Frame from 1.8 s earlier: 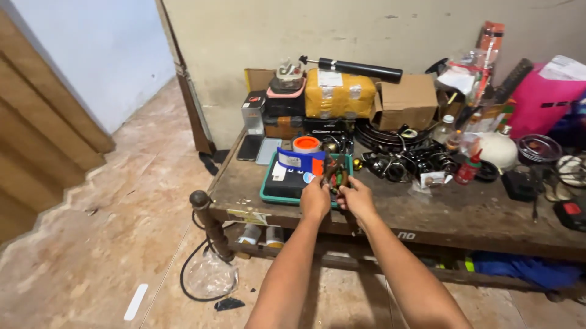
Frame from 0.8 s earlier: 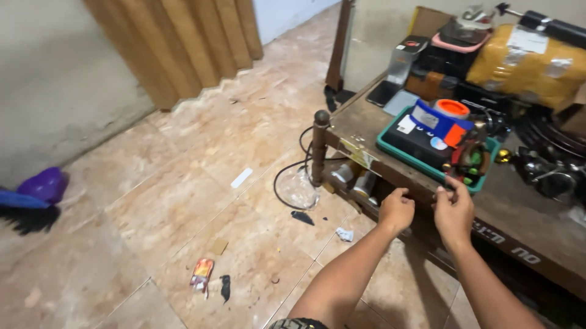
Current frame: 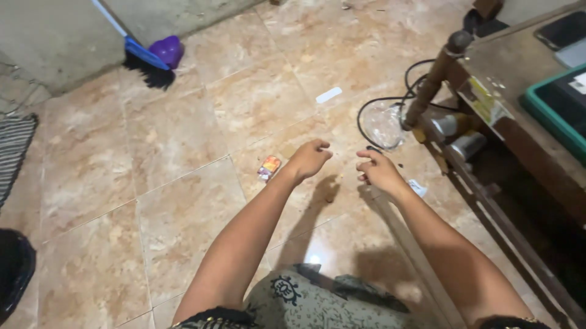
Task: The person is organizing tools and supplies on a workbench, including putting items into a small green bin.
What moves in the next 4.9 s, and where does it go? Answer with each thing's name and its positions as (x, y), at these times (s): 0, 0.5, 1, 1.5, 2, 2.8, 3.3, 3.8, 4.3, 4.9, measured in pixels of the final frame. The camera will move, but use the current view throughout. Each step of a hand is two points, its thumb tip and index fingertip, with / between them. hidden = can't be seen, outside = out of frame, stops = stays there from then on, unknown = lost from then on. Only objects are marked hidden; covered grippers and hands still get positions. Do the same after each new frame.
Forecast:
yellow taped tube with ragged end: (449, 125) (449, 125) (449, 125) (449, 125) (449, 125) (449, 125) hidden hidden hidden (451, 151)
yellow taped tube with barcode label: (470, 144) (470, 144) (470, 144) (470, 144) (470, 144) (470, 144) (456, 136) (459, 157) (461, 175) (469, 148)
left hand: (331, 153)/(328, 145) (301, 150)/(297, 145) (336, 151)/(330, 145) (375, 152)/(372, 146) (428, 155)/(424, 148) (447, 142)/(440, 139) (444, 143)/(441, 142) (450, 139)/(448, 138) (460, 148)/(460, 146) (456, 156)/(455, 155)
right hand: (361, 165)/(358, 154) (339, 161)/(335, 151) (354, 150)/(353, 140) (420, 158)/(420, 145) (469, 167)/(470, 159) (462, 170)/(466, 167) (449, 154)/(460, 159) (456, 158)/(458, 163) (479, 190)/(476, 191) (467, 169)/(470, 174)

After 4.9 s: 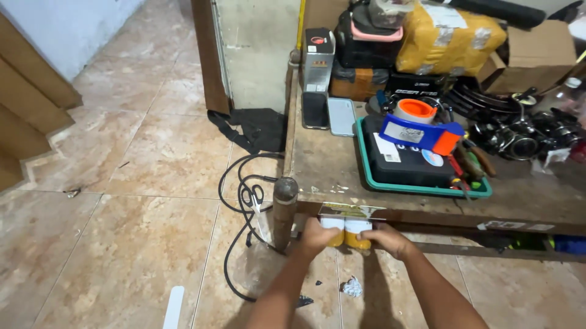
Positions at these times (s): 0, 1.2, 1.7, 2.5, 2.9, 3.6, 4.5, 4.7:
yellow taped tube with ragged end: (331, 230) (317, 260) (319, 259) (321, 256) (326, 261) stops
yellow taped tube with barcode label: (358, 233) (341, 270) (340, 282) (343, 277) (344, 280) (339, 255) (330, 249) (332, 247)
left hand: (338, 229)/(332, 225) (326, 264)/(308, 236) (328, 273)/(315, 243) (327, 273)/(316, 237) (336, 279)/(325, 236) (333, 232)/(315, 218) (307, 227)/(311, 230) (308, 226)/(314, 232)
right hand: (359, 235)/(356, 228) (333, 279)/(333, 233) (320, 256)/(325, 247) (344, 276)/(335, 240) (344, 274)/(351, 243) (361, 266)/(353, 244) (359, 238)/(351, 229) (348, 241)/(357, 221)

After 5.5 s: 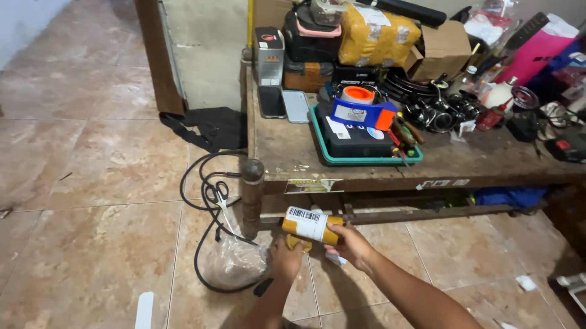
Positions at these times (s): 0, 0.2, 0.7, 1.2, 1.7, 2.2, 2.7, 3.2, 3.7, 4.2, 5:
yellow taped tube with ragged end: (298, 243) (305, 244) (344, 228) (382, 199) (374, 203) (375, 202) (371, 208) stops
yellow taped tube with barcode label: (312, 226) (338, 222) (380, 212) (387, 194) (384, 199) (388, 198) (390, 198) (392, 203) stops
clear plastic bag: (233, 260) (233, 260) (233, 260) (233, 260) (233, 260) (233, 260) (233, 260) (233, 260) (255, 259) (252, 267) (236, 259)
left hand: (303, 242)/(275, 228) (299, 246)/(289, 234) (336, 232)/(338, 215) (374, 204)/(377, 186) (369, 211)/(369, 194) (373, 210)/(362, 193) (367, 218)/(354, 198) (337, 252)/(321, 237) (278, 246)/(268, 232) (246, 261)/(244, 252) (215, 249)/(214, 248)
right hand: (331, 224)/(324, 227) (355, 221)/(353, 225) (396, 211)/(393, 217) (391, 195)/(385, 201) (385, 199)/(386, 194) (387, 198)/(389, 192) (396, 198)/(408, 191) (381, 215)/(377, 212) (345, 226)/(338, 221) (299, 236)/(296, 233) (242, 256)/(239, 234)

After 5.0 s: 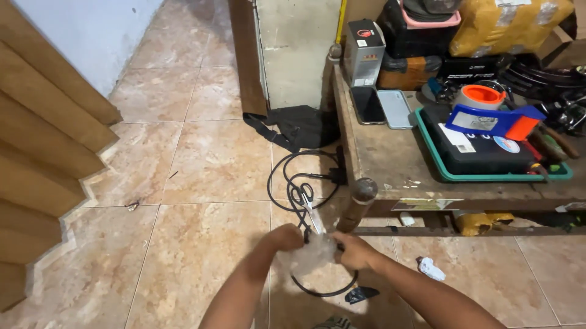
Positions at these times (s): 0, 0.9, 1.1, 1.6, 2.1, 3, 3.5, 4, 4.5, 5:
clear plastic bag: (311, 256) (298, 234) (293, 234) (316, 186) (294, 189) (294, 179) (303, 191) (301, 174) (326, 171) (350, 183)
left hand: (295, 245)/(293, 244) (268, 204)/(275, 195) (270, 205)/(280, 198) (289, 190)/(291, 177) (250, 184)/(252, 183) (250, 180)/(256, 180) (259, 179)/(267, 178) (244, 175)/(256, 175) (250, 182)/(250, 178) (289, 167)/(302, 165)
right hand: (330, 259)/(325, 236) (315, 238)/(318, 205) (294, 256)/(287, 223) (312, 186)/(315, 169) (321, 177)/(322, 173) (314, 177)/(311, 175) (312, 179)/(299, 165) (324, 165)/(324, 146) (365, 156)/(363, 152) (358, 181)/(361, 162)

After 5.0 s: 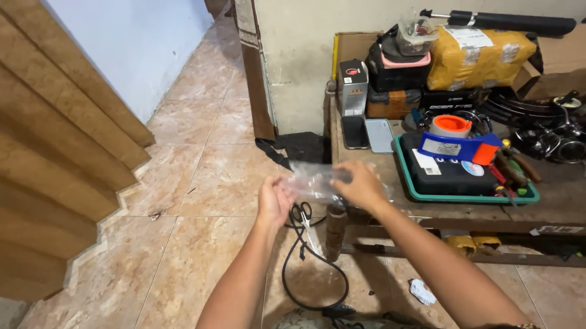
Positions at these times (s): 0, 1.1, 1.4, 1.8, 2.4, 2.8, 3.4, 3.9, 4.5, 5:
clear plastic bag: (316, 183) (329, 184) (322, 183) (316, 169) (313, 180) (311, 181) (314, 161) (337, 143) (345, 173) (345, 176)
left hand: (273, 173)/(286, 172) (290, 168)/(285, 152) (314, 173)/(313, 169) (299, 153)/(300, 157) (306, 148)/(312, 137) (315, 152)/(317, 151) (289, 145)/(295, 148) (303, 152)/(306, 153) (317, 179)/(312, 181) (321, 184)/(322, 179)
right hand: (333, 185)/(337, 169) (356, 155)/(352, 149) (346, 154)/(347, 140) (327, 173)/(326, 167) (309, 147)/(321, 120) (312, 152)/(313, 132) (354, 130)/(358, 133) (366, 139)/(363, 135) (373, 175)/(378, 178) (335, 186)/(332, 181)

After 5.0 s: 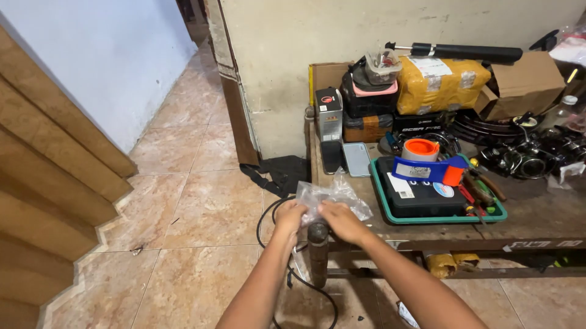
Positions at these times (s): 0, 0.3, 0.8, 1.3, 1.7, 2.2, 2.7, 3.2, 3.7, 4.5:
clear plastic bag: (330, 199) (335, 196) (337, 197) (339, 195) (327, 193) (330, 188) (324, 187) (319, 186) (348, 194) (362, 191)
green plastic tray with supplies: (437, 192) (437, 192) (437, 192) (437, 192) (437, 192) (437, 192) (437, 192) (437, 192) (437, 192) (427, 183)
left hand: (307, 208)/(307, 203) (324, 189)/(336, 191) (341, 198)/(321, 175) (318, 200)/(324, 195) (314, 205)/(298, 187) (336, 198)/(336, 191) (321, 186)/(306, 172) (329, 196)/(329, 194) (365, 218)/(361, 197) (384, 215)/(374, 196)
right hand: (319, 211)/(317, 205) (339, 189)/(331, 191) (361, 186)/(347, 186) (329, 207)/(330, 190) (351, 192)/(347, 176) (357, 191)/(360, 168) (324, 204)/(320, 200) (322, 212)/(319, 199) (379, 222)/(375, 210) (393, 213)/(394, 207)

